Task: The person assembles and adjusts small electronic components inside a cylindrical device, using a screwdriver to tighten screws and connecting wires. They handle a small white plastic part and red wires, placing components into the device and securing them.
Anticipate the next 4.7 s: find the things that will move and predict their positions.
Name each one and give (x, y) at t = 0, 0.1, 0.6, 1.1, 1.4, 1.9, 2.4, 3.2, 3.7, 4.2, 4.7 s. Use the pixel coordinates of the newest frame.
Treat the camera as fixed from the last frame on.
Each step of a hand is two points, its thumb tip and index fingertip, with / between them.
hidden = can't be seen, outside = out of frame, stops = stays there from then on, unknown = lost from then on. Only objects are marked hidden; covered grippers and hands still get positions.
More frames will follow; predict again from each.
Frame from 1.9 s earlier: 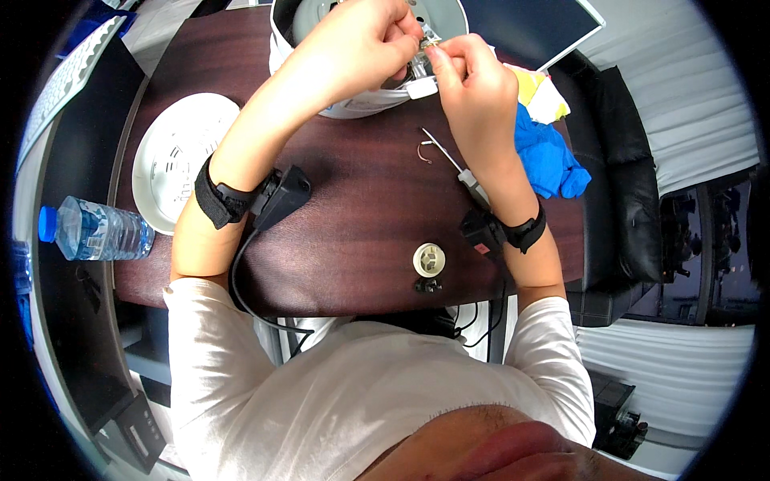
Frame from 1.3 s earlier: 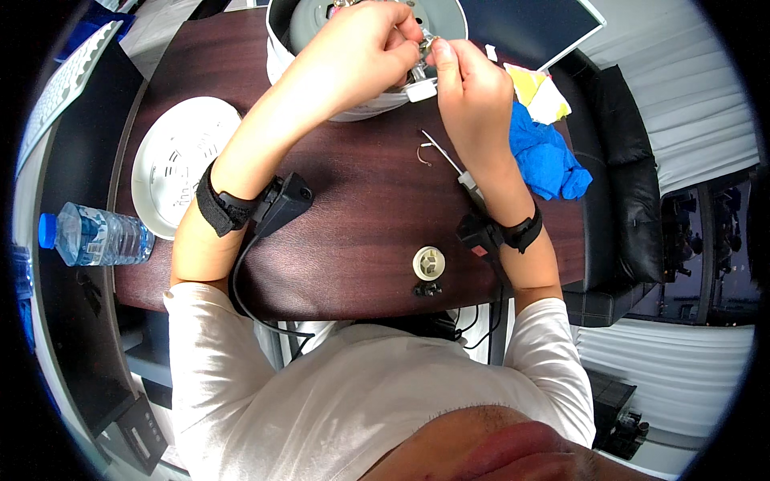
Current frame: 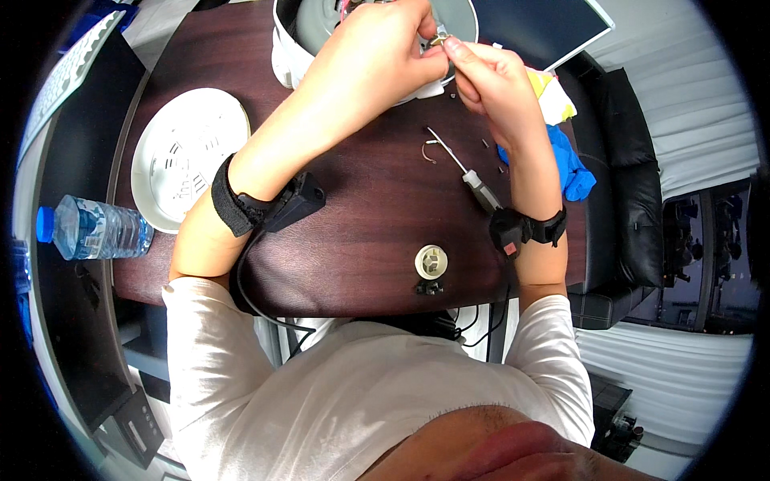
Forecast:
small metal thermostat switch: (438, 37) (439, 38) (436, 39) (432, 42) (429, 46) (426, 49) (429, 49) (439, 46) stops
left hand: (444, 58)/(423, 39) (443, 58)/(422, 39) (443, 60)/(421, 38) (436, 60)/(413, 40) (430, 64)/(406, 44) (427, 68)/(408, 48) (430, 65)/(411, 47) (443, 67)/(423, 48) (444, 67)/(426, 46) stops
right hand: (447, 42)/(432, 65) (446, 44)/(431, 62) (449, 47)/(436, 63) (448, 32)/(446, 58) (441, 29)/(444, 56) (438, 32)/(423, 49) (448, 54)/(448, 60) (452, 55)/(440, 61) (458, 47)/(451, 74) (456, 49)/(445, 65) (456, 55)/(446, 72)

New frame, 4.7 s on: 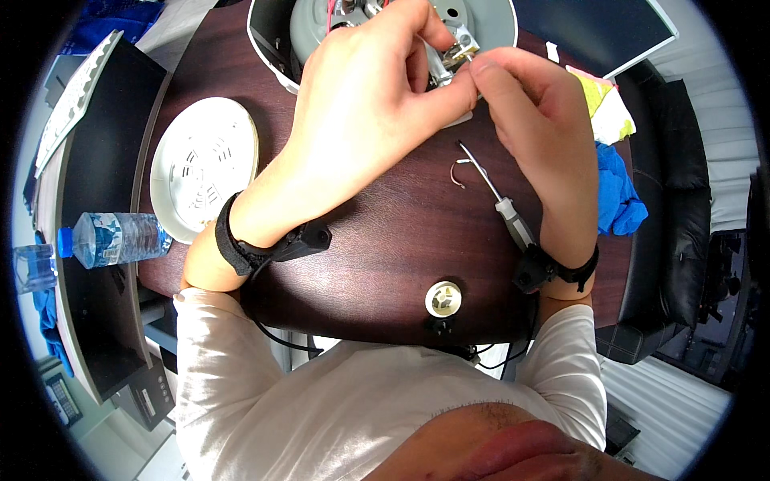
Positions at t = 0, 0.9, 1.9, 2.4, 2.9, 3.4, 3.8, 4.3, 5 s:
small metal thermostat switch: (458, 51) hidden hidden hidden hidden (480, 51) (473, 59) (465, 47) (459, 52)
left hand: (463, 82)/(442, 53) (481, 78)/(455, 55) (492, 78)/(475, 55) (503, 84)/(483, 54) (461, 58)/(449, 52) (459, 67)/(460, 56) (488, 91)/(457, 60) (482, 86)/(444, 54) (463, 87)/(435, 52)
right hand: (478, 69)/(469, 89) (514, 48)/(516, 46) (544, 56)/(527, 61) (506, 64)/(531, 56) (489, 60)/(481, 65) (507, 59)/(476, 73) (500, 51)/(465, 75) (487, 51)/(448, 76) (470, 66)/(453, 70)

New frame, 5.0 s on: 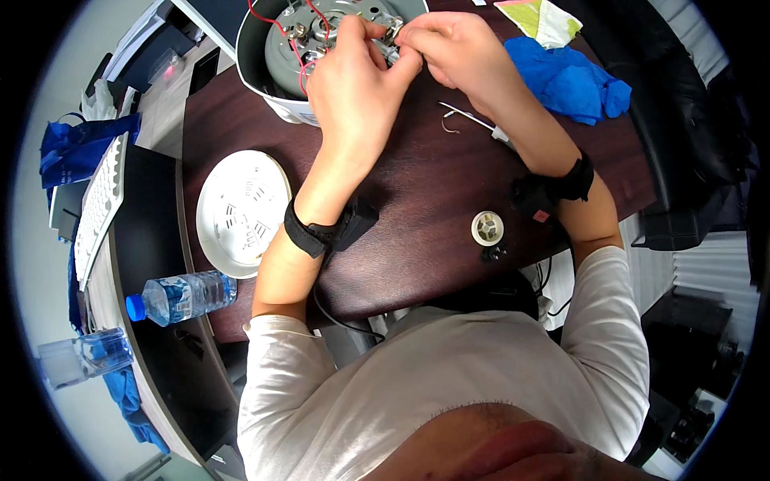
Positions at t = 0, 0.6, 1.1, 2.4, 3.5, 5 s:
small metal thermostat switch: (392, 31) (394, 30) (397, 28) (394, 27) (398, 30) (468, 102)
left hand: (408, 52)/(377, 40) (408, 49)/(381, 41) (412, 50)/(384, 38) (393, 40)/(382, 40) (390, 42)/(384, 39) (467, 108)/(460, 101)
right hand: (404, 36)/(397, 46) (411, 34)/(399, 50) (411, 31)/(405, 48) (409, 33)/(409, 39) (413, 28)/(408, 58) (485, 102)/(478, 124)

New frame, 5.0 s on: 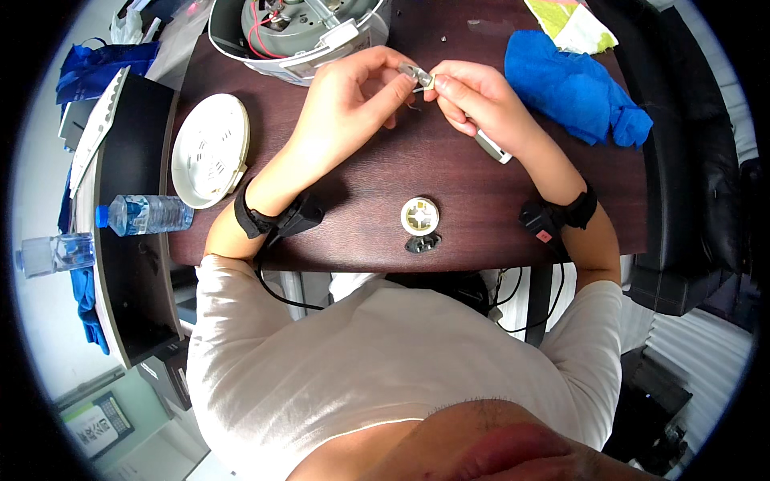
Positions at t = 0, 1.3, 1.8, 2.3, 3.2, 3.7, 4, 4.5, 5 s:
small metal thermostat switch: (417, 77) (438, 122) (435, 125) (445, 122) (444, 127) stops
left hand: (412, 83)/(412, 75) (449, 130)/(445, 132) (437, 136)/(439, 136) (438, 130)/(441, 126) (438, 135)/(442, 130) stops
right hand: (437, 80)/(428, 103) (468, 116)/(466, 130) (452, 129)/(451, 147) (454, 125)/(450, 139) (454, 122)/(451, 143) (456, 117)/(451, 143) (452, 121)/(449, 142) (448, 131)/(447, 132) (449, 128)/(450, 142)

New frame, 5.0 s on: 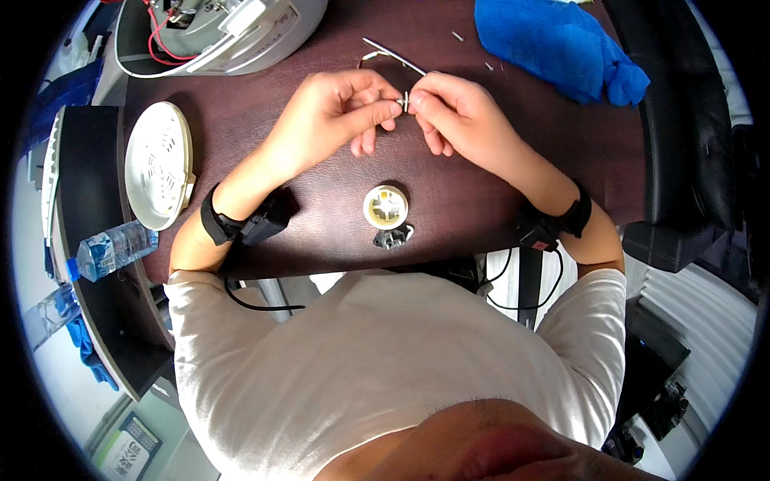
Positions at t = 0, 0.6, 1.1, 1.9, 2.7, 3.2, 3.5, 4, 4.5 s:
white rice cooker body with red wires: (220, 31) (220, 31) (220, 31) (220, 31) outside outside outside stops
small metal thermostat switch: (402, 102) (401, 94) (407, 102) (351, 101) stops
left hand: (393, 110)/(396, 105) (397, 105)/(401, 110) (390, 96)/(394, 107) (273, 83)/(271, 79) (156, 9)/outside (179, 27)/(162, 1) (151, 11)/outside outside outside
right hand: (410, 99)/(413, 116) (415, 96)/(422, 112) (415, 102)/(418, 97) (442, 51)/(446, 51) outside outside outside outside outside

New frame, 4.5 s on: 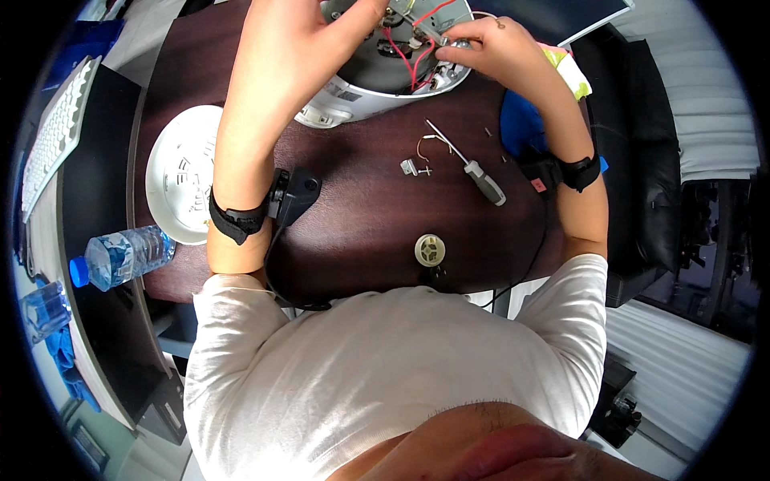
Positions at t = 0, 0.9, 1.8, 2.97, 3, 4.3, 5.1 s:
white rice cooker body with red wires: (391, 54) (390, 57) (394, 58) (399, 66) (399, 65) (424, 88) (409, 67)
left hand: outside outside outside outside outside (337, 34)/outside (329, 60)/outside
right hand: (442, 52)/(452, 40) (447, 64)/(456, 44) (453, 55)/(457, 48) (451, 56)/(459, 47) (451, 56)/(459, 47) (483, 78)/(478, 58) (475, 92)/(481, 66)

